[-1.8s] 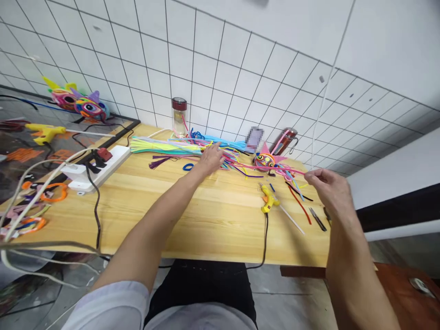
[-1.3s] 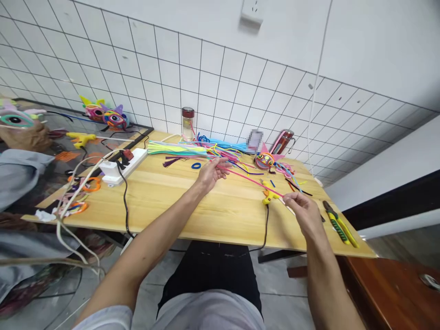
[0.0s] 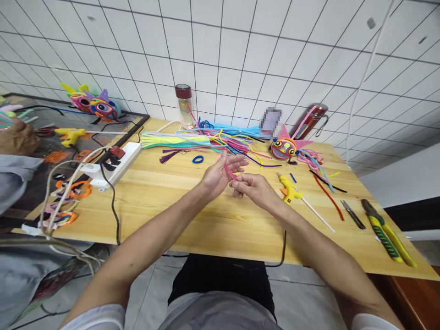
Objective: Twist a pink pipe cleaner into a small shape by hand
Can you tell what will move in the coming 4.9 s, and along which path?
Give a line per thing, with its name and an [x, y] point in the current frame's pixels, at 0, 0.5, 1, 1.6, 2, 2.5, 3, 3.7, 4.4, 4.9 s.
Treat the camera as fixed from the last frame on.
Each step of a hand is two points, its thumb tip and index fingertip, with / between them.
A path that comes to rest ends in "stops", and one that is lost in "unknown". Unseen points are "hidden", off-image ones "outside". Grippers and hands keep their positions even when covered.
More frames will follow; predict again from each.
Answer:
pink pipe cleaner: [235, 178] [255, 205] [253, 207] [253, 207] [252, 207] [252, 206] [250, 202] stops
left hand: [226, 145]/[243, 159] [234, 167]/[230, 170] [239, 176]/[235, 175] [237, 174]/[232, 175] [237, 174]/[232, 175] [238, 173]/[232, 178] [238, 174]/[230, 181] [229, 165]/[225, 174] [224, 161]/[226, 168] [227, 163]/[217, 172]

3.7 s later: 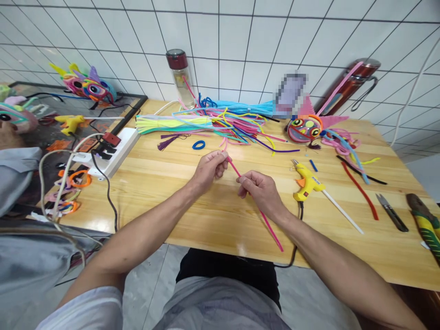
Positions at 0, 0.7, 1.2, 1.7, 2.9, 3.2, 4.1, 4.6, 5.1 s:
left hand: [230, 152]/[226, 162] [224, 148]/[228, 155] [228, 150]/[217, 160] [237, 158]/[229, 164] [237, 162]/[228, 167] [237, 165]/[228, 171] [236, 167]/[228, 171] [230, 159]/[222, 162] [226, 154]/[218, 158]

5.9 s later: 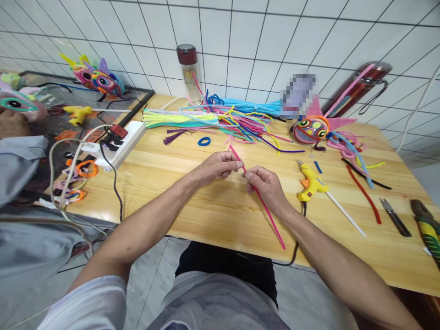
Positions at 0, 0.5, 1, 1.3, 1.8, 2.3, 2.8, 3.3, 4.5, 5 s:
pink pipe cleaner: [259, 194] [261, 197] [261, 194] [262, 193] [262, 195] [273, 201] [293, 178] [258, 165] [265, 171] [265, 170]
left hand: [246, 167]/[238, 168] [240, 153]/[230, 157] [235, 149]/[230, 155] [236, 146]/[230, 154] [246, 160]/[236, 165] [240, 163]/[244, 154] [239, 169]/[235, 173] [240, 181]/[236, 180] [235, 172]/[234, 176] [233, 166]/[231, 172]
right hand: [245, 174]/[244, 179] [243, 174]/[244, 179] [246, 173]/[244, 178] [247, 173]/[246, 176] [246, 172]/[245, 179] [248, 172]/[250, 176] [291, 144]/[291, 143] [324, 141]/[318, 126] [253, 168]/[257, 173] [256, 167]/[259, 172]

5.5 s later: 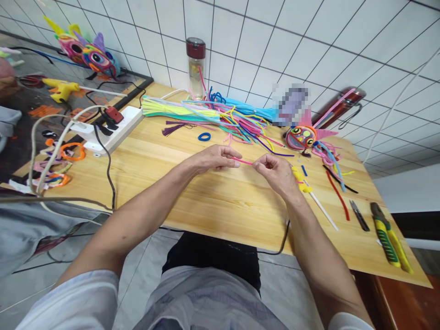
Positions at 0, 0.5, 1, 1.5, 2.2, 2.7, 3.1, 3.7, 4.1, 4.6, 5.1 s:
left hand: [242, 167]/[241, 160] [243, 161]/[240, 166] [244, 163]/[241, 168] [242, 161]/[239, 166] [241, 152]/[234, 158] [238, 156]/[232, 157] [239, 154]/[232, 156] [245, 166]/[242, 167] [244, 162]/[241, 166] [243, 155]/[241, 161] [245, 158]/[240, 162]

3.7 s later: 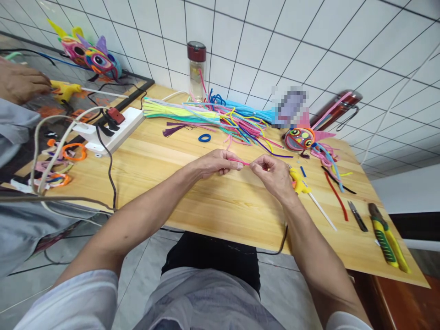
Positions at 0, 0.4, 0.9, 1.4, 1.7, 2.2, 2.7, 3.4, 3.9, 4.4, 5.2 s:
pink pipe cleaner: [265, 170] [264, 169] [266, 168] [266, 167] [265, 169] [273, 163] [277, 159] [276, 154] [271, 159] [265, 161] [270, 164]
left hand: [245, 167]/[241, 167] [243, 163]/[241, 167] [242, 156]/[240, 161] [244, 159]/[240, 163] [243, 165]/[238, 169] [241, 166]/[238, 172] [241, 160]/[236, 162] [254, 164]/[250, 165] [250, 167]/[246, 167] [248, 168]/[246, 169] [249, 161]/[247, 162]
right hand: [252, 164]/[253, 170] [252, 163]/[253, 169] [254, 162]/[255, 167] [255, 163]/[255, 167] [252, 164]/[253, 169] [265, 160]/[264, 164] [267, 159]/[266, 164] [263, 155]/[260, 159] [257, 160]/[255, 161] [258, 162]/[256, 166] [259, 160]/[258, 164]

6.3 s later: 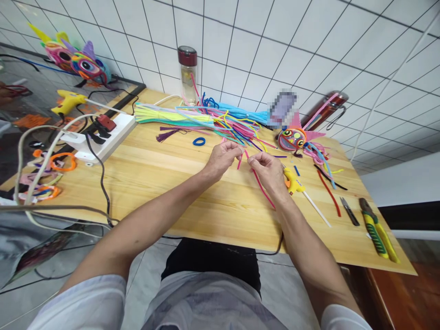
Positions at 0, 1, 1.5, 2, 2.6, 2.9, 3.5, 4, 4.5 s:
right hand: [248, 159]/[249, 163] [249, 161]/[249, 163] [251, 160]/[252, 164] [249, 159]/[246, 153] [250, 158]/[245, 157] [250, 158]/[245, 158] [250, 159]/[247, 162] stops

